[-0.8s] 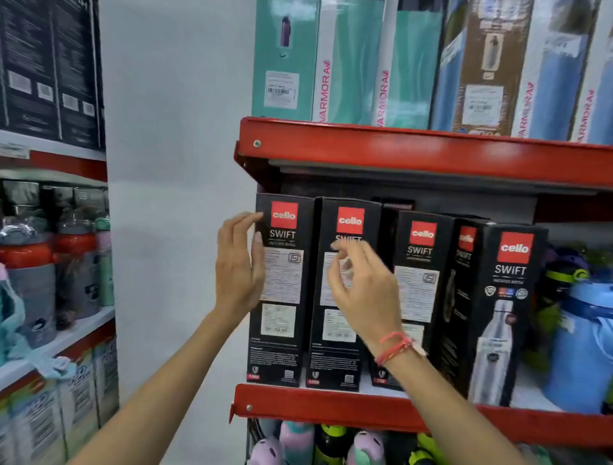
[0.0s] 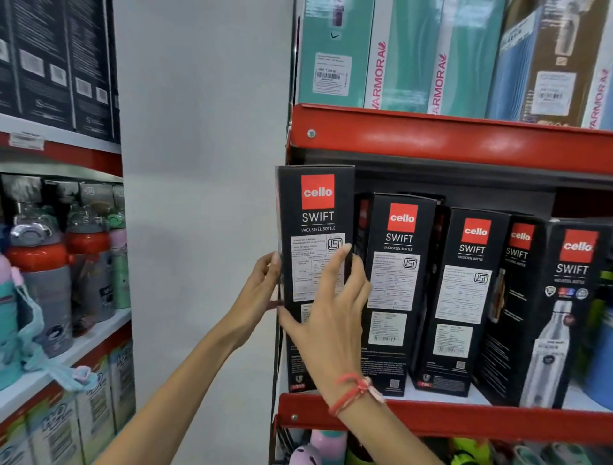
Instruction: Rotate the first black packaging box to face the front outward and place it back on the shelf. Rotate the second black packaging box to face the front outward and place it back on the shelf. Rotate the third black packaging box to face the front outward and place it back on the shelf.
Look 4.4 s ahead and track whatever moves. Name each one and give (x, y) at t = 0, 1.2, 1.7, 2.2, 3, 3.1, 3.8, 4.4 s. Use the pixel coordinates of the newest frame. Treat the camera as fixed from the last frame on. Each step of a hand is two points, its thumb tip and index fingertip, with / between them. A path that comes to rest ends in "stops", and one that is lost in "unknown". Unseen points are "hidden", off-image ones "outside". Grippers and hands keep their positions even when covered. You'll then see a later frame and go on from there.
black Cello Swift bottle box: (395, 292) (392, 291) (448, 280) (439, 303) (392, 296) (391, 295) (399, 295) (399, 295)
black Cello Swift bottle box: (461, 301) (461, 301) (461, 301) (461, 301) (461, 301) (461, 301) (556, 294) (489, 295)
left hand: (282, 255)/(291, 253) (312, 284)/(275, 241) (401, 318)/(360, 245) (458, 356)/(397, 267) (400, 322)/(353, 262) (392, 323)/(351, 263) (517, 333)/(455, 254) (530, 332)/(468, 243)
right hand: (276, 304)/(343, 244) (353, 281)/(423, 235) (410, 314)/(512, 232) (464, 315)/(486, 209) (408, 282)/(421, 236) (446, 257)/(452, 237) (527, 292)/outside (523, 286)/(548, 210)

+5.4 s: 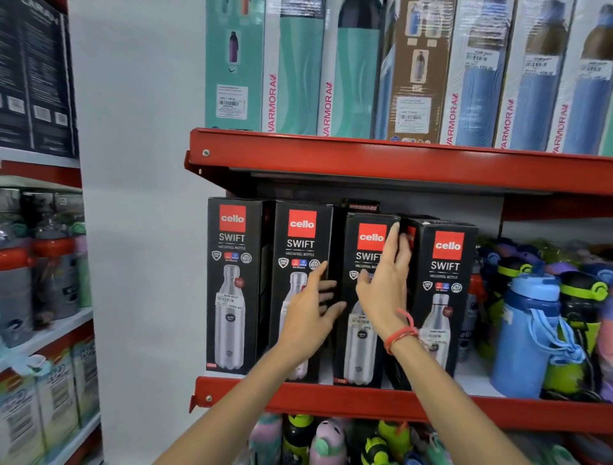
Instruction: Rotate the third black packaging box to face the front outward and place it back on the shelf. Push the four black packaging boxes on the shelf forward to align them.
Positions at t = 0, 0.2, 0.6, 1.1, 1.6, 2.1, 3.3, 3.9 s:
left hand: (343, 302)/(326, 260) (265, 284)/(266, 265) (195, 306)/(199, 288) (168, 323)/(192, 298) (205, 330)/(215, 313) (274, 335)/(267, 321) (344, 339)/(338, 325) (346, 342)/(338, 330)
right hand: (367, 273)/(399, 224) (313, 266)/(309, 237) (220, 306)/(258, 286) (232, 321)/(261, 296) (286, 320)/(291, 304) (303, 330)/(324, 311) (369, 342)/(388, 318) (380, 349)/(393, 320)

